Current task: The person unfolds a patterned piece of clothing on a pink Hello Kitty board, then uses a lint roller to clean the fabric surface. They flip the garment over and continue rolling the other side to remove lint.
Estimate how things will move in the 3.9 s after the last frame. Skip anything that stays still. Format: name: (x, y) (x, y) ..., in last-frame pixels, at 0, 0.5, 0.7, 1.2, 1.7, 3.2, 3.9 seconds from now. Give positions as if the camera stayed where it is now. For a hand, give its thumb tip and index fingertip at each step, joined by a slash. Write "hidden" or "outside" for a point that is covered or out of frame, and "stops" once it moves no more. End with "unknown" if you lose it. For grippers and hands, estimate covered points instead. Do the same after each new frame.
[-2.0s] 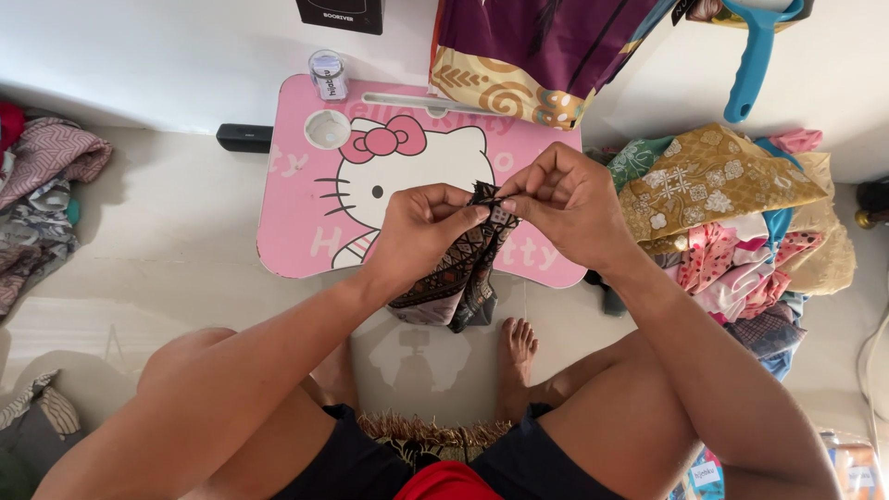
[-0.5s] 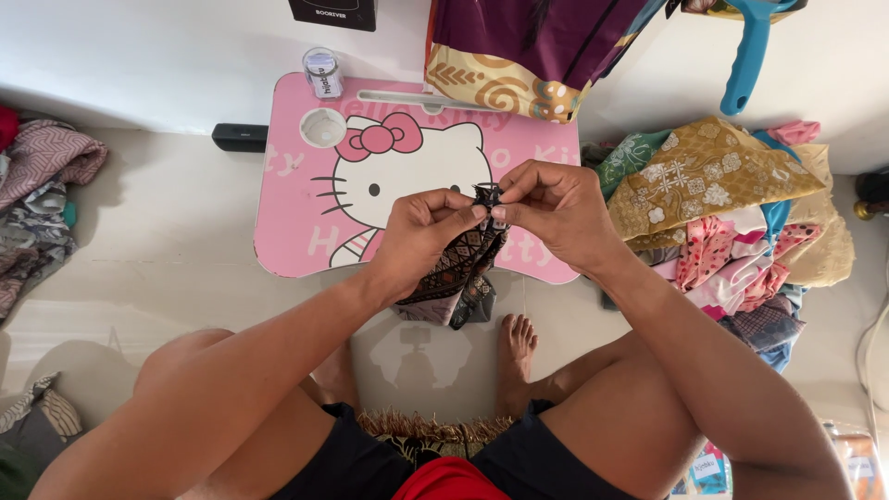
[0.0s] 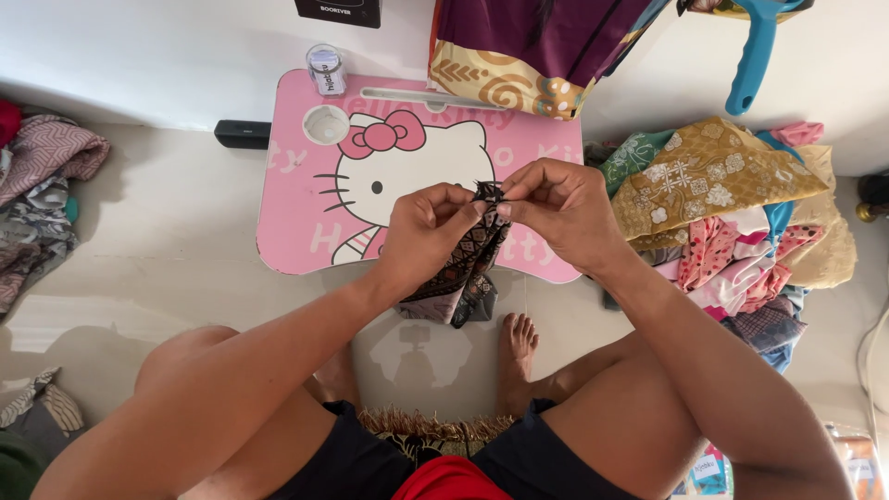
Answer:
left hand: (477, 209)/(482, 209) (479, 216)/(482, 218) (480, 218)/(483, 218) (475, 211)/(487, 212) (478, 220)/(490, 217) (466, 203)/(477, 200) (485, 229)/(489, 212)

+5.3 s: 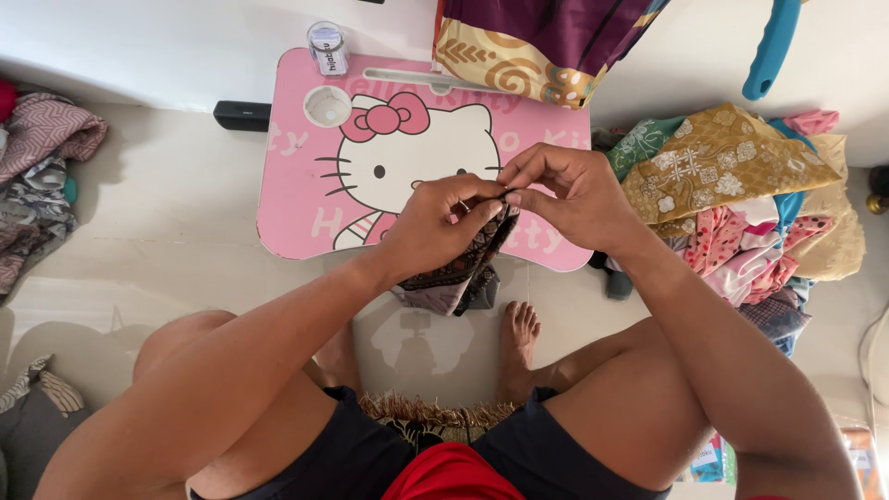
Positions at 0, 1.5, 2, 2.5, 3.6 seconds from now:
black and gray leaf-patterned scarf: (461, 268) (601, 269) (564, 230) (500, 210) (456, 217)
left hand: (489, 204)/(504, 195) (422, 238)/(425, 236) (333, 173)/(335, 173) (260, 134)/(260, 135) (112, 135)/(109, 142)
right hand: (508, 200)/(515, 190) (872, 214)/(841, 196) (875, 165)/(855, 158) (839, 143)/(844, 133) (789, 165)/(805, 159)

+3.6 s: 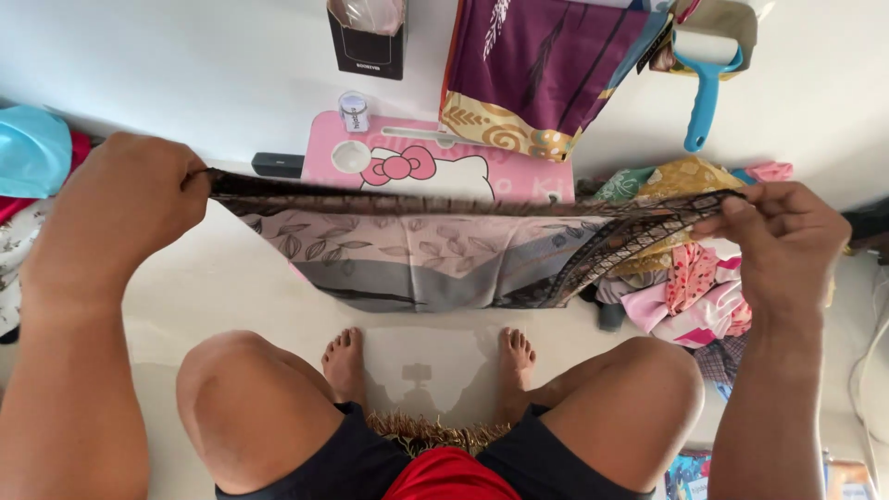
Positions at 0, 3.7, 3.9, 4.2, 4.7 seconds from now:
black and gray leaf-patterned scarf: (458, 247) (447, 400) (450, 343) (455, 258) (445, 176)
right hand: (743, 207)/(755, 202) (840, 481)/(834, 482) (821, 338)/(803, 332) (677, 174)/(691, 172) (640, 115)/(652, 117)

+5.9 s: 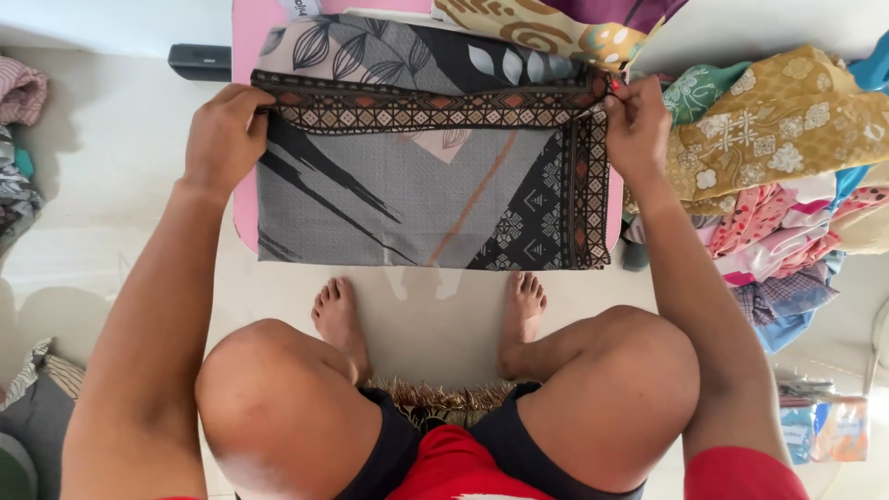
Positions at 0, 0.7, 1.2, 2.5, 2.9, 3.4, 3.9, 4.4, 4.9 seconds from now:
black and gray leaf-patterned scarf: (433, 153) (441, 170) (435, 177) (441, 173) (437, 173) (434, 186) (448, 253) (469, 235) (454, 240)
left hand: (258, 115)/(271, 99) (273, 239)/(282, 232) (262, 249)/(268, 248) (304, 260)/(290, 254) (283, 250)/(280, 258) (218, 226)/(223, 214) (32, 232)/(1, 199) (8, 202)/outside (69, 226)/(45, 196)
right hand: (616, 97)/(624, 95) (605, 238)/(613, 232) (598, 247)/(596, 246) (576, 253)/(590, 253) (593, 250)/(593, 253) (663, 217)/(660, 205) (859, 214)/(873, 199) (872, 223)/outside (822, 206)/(842, 189)

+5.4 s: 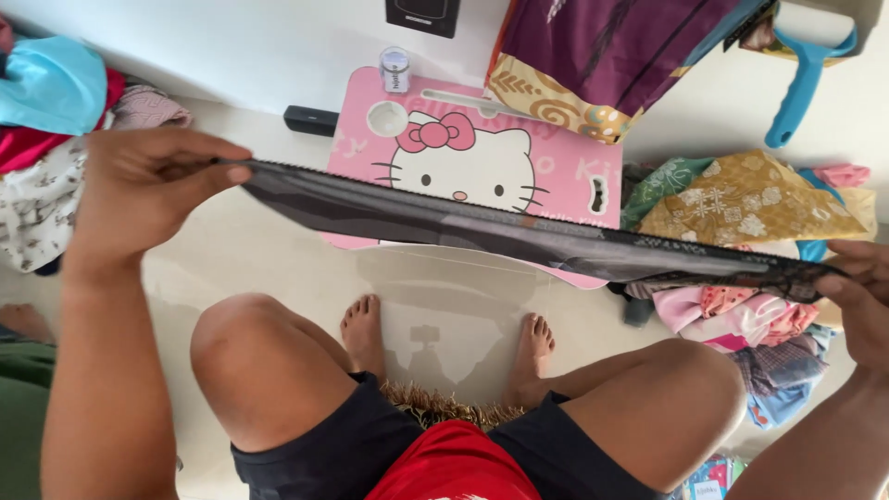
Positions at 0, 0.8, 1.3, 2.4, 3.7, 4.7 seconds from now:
black and gray leaf-patterned scarf: (507, 236) (469, 181) (477, 260) (474, 197) (473, 207) (473, 207)
left hand: (241, 173)/(238, 152) (296, 125)/(309, 117) (215, 149)/(245, 132) (327, 241)/(339, 238) (481, 226)/(477, 194) (406, 165)/(391, 138)
right hand: (826, 284)/(837, 247) (698, 198)/(700, 187) (793, 259)/(791, 243) (606, 281)/(601, 278) (554, 221)/(580, 197) (570, 189)/(598, 166)

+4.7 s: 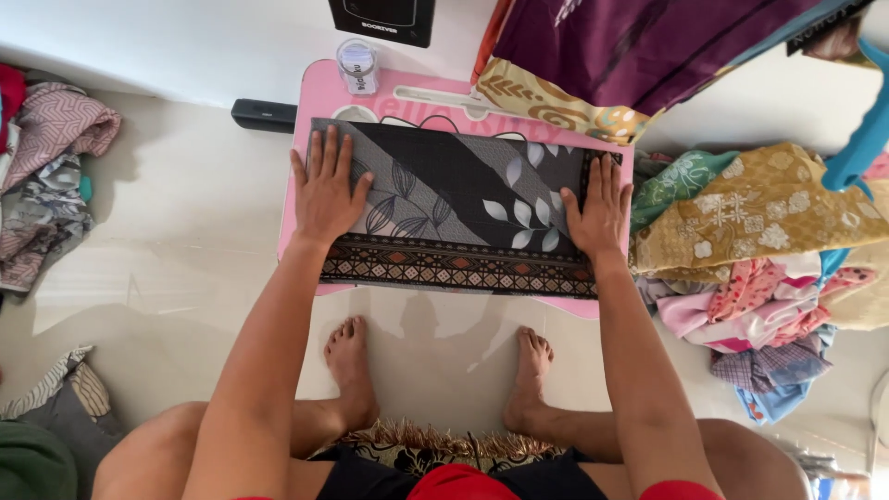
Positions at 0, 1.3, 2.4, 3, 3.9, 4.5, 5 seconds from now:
blue-handled lint roller: (872, 128) (872, 128) (750, 234) (568, 188) (522, 239) (518, 278) (477, 182)
left hand: (369, 173)/(348, 139) (351, 236)/(318, 200) (351, 240)/(318, 205) (348, 245)/(313, 212) (353, 242)/(318, 210) stops
right hand: (563, 188)/(593, 158) (649, 244)/(646, 234) (723, 270)/(768, 236) (571, 211)/(577, 186) (524, 261)/(529, 233) (515, 302)/(525, 274) (478, 209)/(485, 184)

